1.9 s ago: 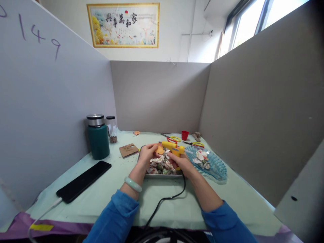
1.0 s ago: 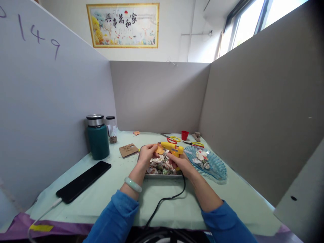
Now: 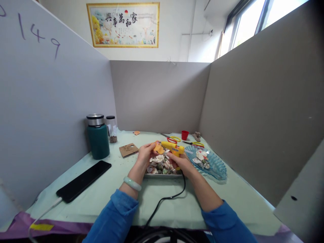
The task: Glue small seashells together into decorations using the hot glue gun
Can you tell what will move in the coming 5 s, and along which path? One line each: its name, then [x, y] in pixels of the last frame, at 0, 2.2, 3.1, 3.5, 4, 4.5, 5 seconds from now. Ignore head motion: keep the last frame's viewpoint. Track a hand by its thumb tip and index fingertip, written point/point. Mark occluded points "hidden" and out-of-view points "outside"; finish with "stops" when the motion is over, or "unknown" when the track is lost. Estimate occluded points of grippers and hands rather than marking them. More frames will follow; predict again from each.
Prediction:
orange seashell flower decoration: [158, 148] [167, 148] [169, 147] [168, 147] [169, 148] [167, 150] [167, 150]
left hand: [158, 144]/[158, 143] [168, 152]/[168, 152] [159, 153]/[156, 155] [164, 154]/[161, 152] [164, 149]/[162, 150] [166, 147]/[160, 149] [165, 146]/[160, 148]
right hand: [167, 153]/[169, 157] [169, 151]/[172, 157] [172, 150]/[174, 152] [172, 150]/[173, 152] [171, 150]/[174, 153] [168, 151]/[171, 156] [168, 152]/[171, 156]

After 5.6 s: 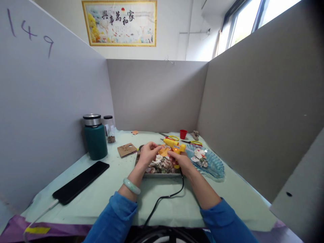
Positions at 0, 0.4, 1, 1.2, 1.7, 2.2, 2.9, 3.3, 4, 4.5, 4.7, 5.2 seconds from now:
left hand: [162, 146]/[158, 149] [162, 145]/[159, 147] [162, 149]/[162, 149] [161, 147]/[162, 148] [162, 146]/[159, 147] [164, 145]/[164, 148] [166, 146]/[167, 150] [167, 146]/[168, 150] [169, 151]/[169, 151] stops

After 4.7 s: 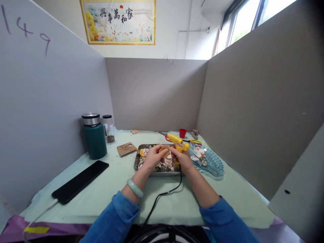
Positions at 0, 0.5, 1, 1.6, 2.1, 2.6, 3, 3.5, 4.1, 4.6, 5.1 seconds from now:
orange seashell flower decoration: [165, 151] [164, 150] [165, 149] [165, 151] [165, 152] [164, 151] [158, 148] [160, 149] [164, 152] stops
left hand: [169, 149]/[169, 150] [168, 149]/[168, 149] [168, 149]/[169, 147] [168, 148]/[170, 149] [167, 147]/[169, 151] [165, 146]/[166, 150] [159, 142]/[161, 145] [162, 144]/[163, 146] [168, 149]/[168, 151] stops

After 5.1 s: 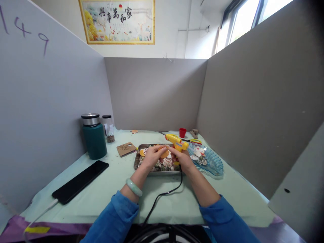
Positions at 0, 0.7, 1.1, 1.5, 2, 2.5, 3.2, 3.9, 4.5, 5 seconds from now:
orange seashell flower decoration: [164, 152] [163, 151] [163, 152] [157, 147] stops
left hand: [168, 148]/[169, 151] [167, 147]/[167, 149] [167, 147]/[167, 150] [160, 142]/[160, 145] [154, 139]/[155, 142] [154, 139]/[155, 142] [154, 139]/[155, 142] [158, 141]/[158, 144] stops
right hand: [169, 147]/[172, 152] [169, 147]/[171, 150] [168, 147]/[171, 151] [169, 146]/[172, 153] [165, 149]/[168, 157] stops

